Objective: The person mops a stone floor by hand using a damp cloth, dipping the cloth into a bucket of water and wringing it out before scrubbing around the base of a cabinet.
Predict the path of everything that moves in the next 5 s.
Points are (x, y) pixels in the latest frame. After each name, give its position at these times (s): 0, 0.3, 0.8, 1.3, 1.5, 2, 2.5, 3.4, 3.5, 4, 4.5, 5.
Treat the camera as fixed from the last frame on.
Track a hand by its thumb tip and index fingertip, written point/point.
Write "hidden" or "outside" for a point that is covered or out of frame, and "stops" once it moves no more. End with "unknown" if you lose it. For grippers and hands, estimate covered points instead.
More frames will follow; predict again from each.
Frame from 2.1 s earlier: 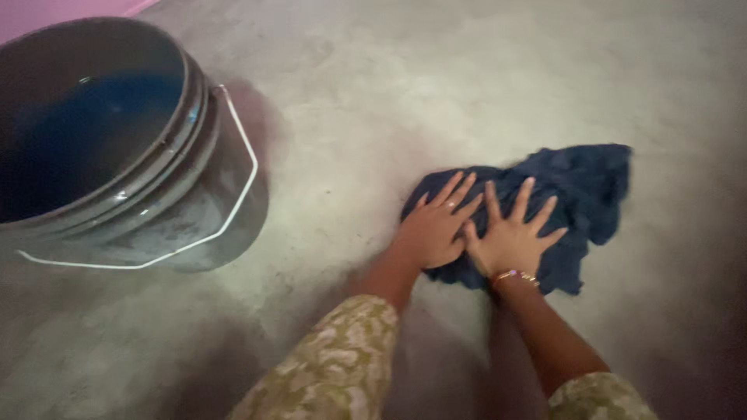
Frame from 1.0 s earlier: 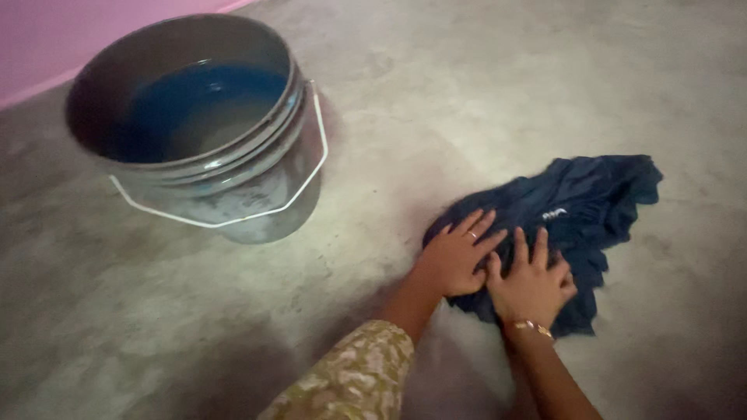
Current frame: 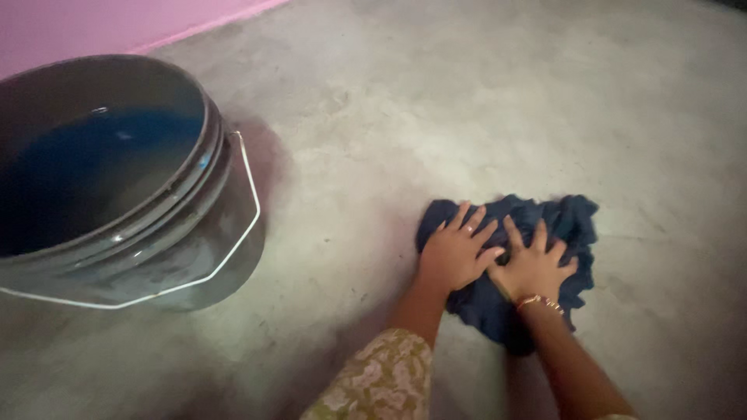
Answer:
dark blue cloth: (509, 264) (503, 319) (514, 300) (551, 252) (555, 248) (517, 299) (510, 315) (552, 249) (545, 262) (478, 292) (444, 319) (430, 319)
left hand: (500, 252)/(494, 223) (489, 305)/(485, 275) (498, 272)/(504, 257) (549, 222)/(546, 205) (560, 224)/(551, 202) (517, 280)/(513, 258) (504, 277)/(502, 262) (553, 236)/(544, 213) (541, 254)/(534, 230) (460, 289)/(461, 259) (424, 315)/(421, 285) (416, 315)/(412, 290)
right hand: (490, 259)/(508, 219) (477, 312)/(500, 271) (489, 277)/(537, 264) (538, 238)/(573, 216) (548, 230)/(576, 215) (512, 281)/(544, 278) (492, 317)/(534, 278) (538, 255)/(564, 227) (527, 271)/(555, 243) (457, 311)/(481, 267) (437, 310)/(449, 290) (436, 312)/(440, 300)

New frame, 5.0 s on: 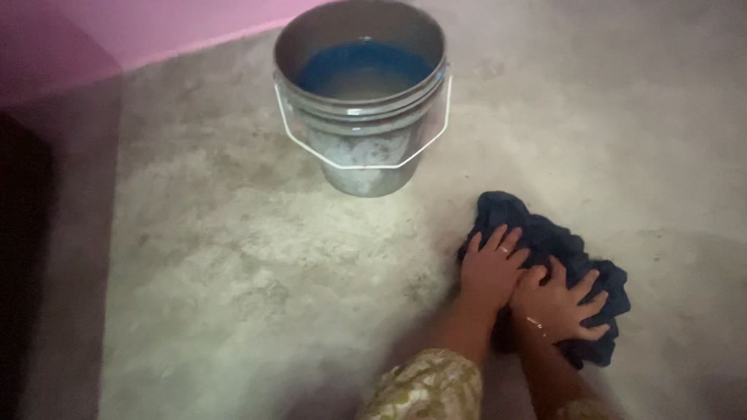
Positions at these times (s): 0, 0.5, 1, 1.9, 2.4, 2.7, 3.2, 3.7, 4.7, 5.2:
dark blue cloth: (539, 278) (510, 284) (493, 286) (491, 331) (507, 282) (503, 279) (482, 327) (489, 281) (476, 305) (484, 260)
left hand: (526, 271)/(525, 250) (495, 288)/(491, 258) (488, 276)/(487, 246) (480, 327)/(464, 306) (499, 268)/(497, 242) (488, 268)/(484, 250) (471, 317)/(465, 300) (484, 265)/(481, 235) (464, 301)/(463, 272) (474, 252)/(476, 230)
right hand: (549, 272)/(554, 264) (509, 288)/(516, 263) (496, 282)/(503, 261) (486, 332)/(490, 311) (506, 274)/(507, 253) (500, 272)/(503, 253) (481, 325)/(481, 303) (490, 272)/(491, 252) (474, 302)/(484, 278) (485, 254)/(492, 234)

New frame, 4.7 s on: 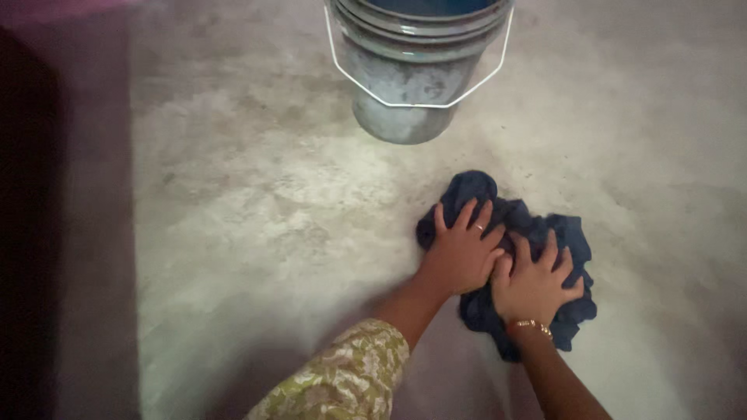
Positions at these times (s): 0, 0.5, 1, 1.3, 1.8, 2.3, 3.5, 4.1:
dark blue cloth: (508, 261) (514, 222) (513, 240) (512, 263) (533, 246) (551, 237) (603, 285) (609, 352)
left hand: (498, 255)/(497, 228) (505, 212)/(508, 192) (503, 238)/(504, 214) (507, 259)/(508, 233) (535, 236)/(536, 213) (544, 238)/(552, 212) (612, 282)/(615, 258) (616, 353)/(626, 326)
right hand: (505, 259)/(516, 237) (515, 217)/(523, 198) (512, 242)/(519, 221) (509, 263)/(517, 240) (539, 242)/(546, 224) (552, 240)/(561, 221) (617, 287)/(626, 272) (617, 359)/(633, 342)

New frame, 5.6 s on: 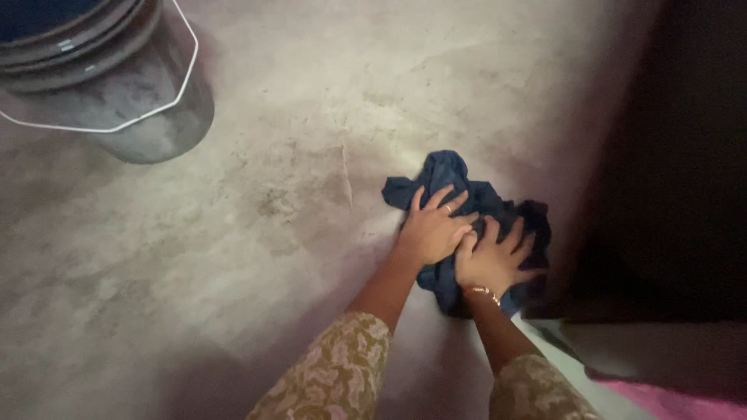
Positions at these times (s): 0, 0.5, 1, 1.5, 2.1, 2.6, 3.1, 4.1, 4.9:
dark blue cloth: (470, 233) (481, 211) (423, 170) (283, 208) (211, 254) (212, 256) (209, 261) (172, 384) (126, 398)
left hand: (468, 231)/(474, 218) (477, 201)/(481, 190) (411, 163)/(406, 141) (260, 210)/(256, 185) (187, 259)/(166, 239) (186, 263)/(171, 244) (186, 272)/(171, 259) (128, 399)/(100, 386) (92, 419)/(65, 409)
right hand: (470, 232)/(489, 219) (481, 208)/(499, 197) (415, 166)/(422, 146) (265, 209)/(270, 182) (184, 258)/(191, 229) (193, 257)/(202, 238) (202, 261)/(198, 237) (165, 381)/(136, 364) (118, 409)/(88, 392)

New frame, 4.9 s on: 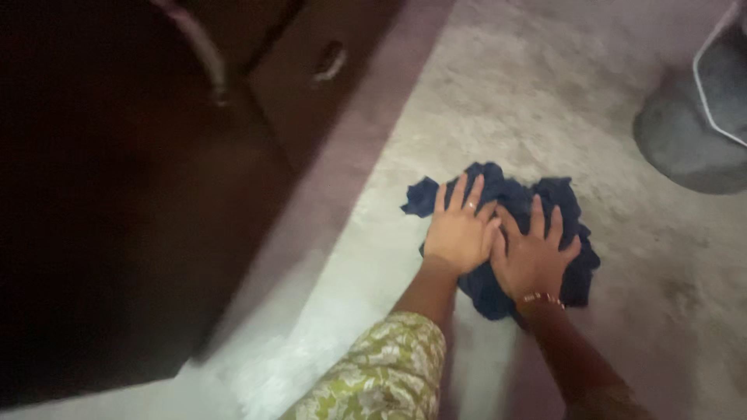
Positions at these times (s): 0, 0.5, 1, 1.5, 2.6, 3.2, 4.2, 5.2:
dark blue cloth: (508, 239) (473, 297) (472, 232) (444, 230) (393, 199) (372, 248) (406, 257) (460, 301)
left hand: (496, 225)/(492, 202) (453, 283)/(446, 254) (447, 209)/(442, 188) (416, 216)/(412, 194) (368, 177)/(361, 155) (337, 241)/(328, 218) (400, 241)/(381, 216) (463, 293)/(447, 261)
right hand: (496, 236)/(502, 210) (456, 295)/(462, 259) (455, 221)/(463, 194) (424, 229)/(428, 198) (374, 192)/(377, 160) (355, 253)/(353, 227) (398, 253)/(394, 225) (459, 302)/(462, 270)

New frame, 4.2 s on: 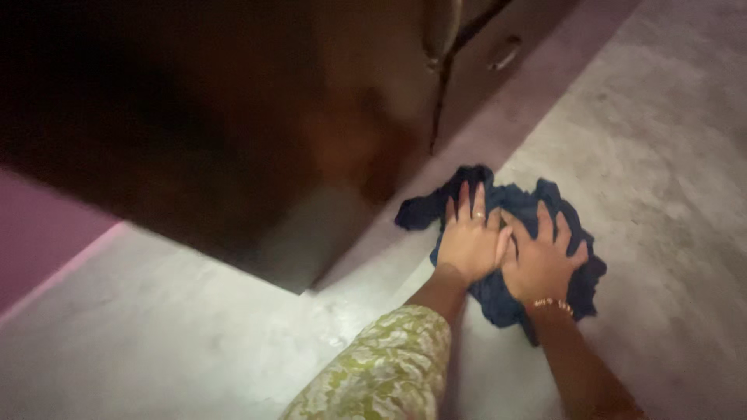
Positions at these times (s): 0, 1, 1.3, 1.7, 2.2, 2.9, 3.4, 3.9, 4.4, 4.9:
dark blue cloth: (510, 246) (553, 297) (593, 284) (619, 270) (668, 407) (726, 403) outside outside outside outside
left hand: (509, 231)/(494, 206) (560, 289)/(548, 260) (603, 270)/(593, 242) (630, 251)/(621, 230) (682, 398)/(683, 339) (706, 401)/(721, 366) outside outside outside outside
right hand: (504, 241)/(505, 216) (552, 297)/(561, 271) (594, 282)/(602, 255) (623, 262)/(633, 242) (666, 404)/(676, 385) (704, 401)/(735, 387) outside outside outside outside

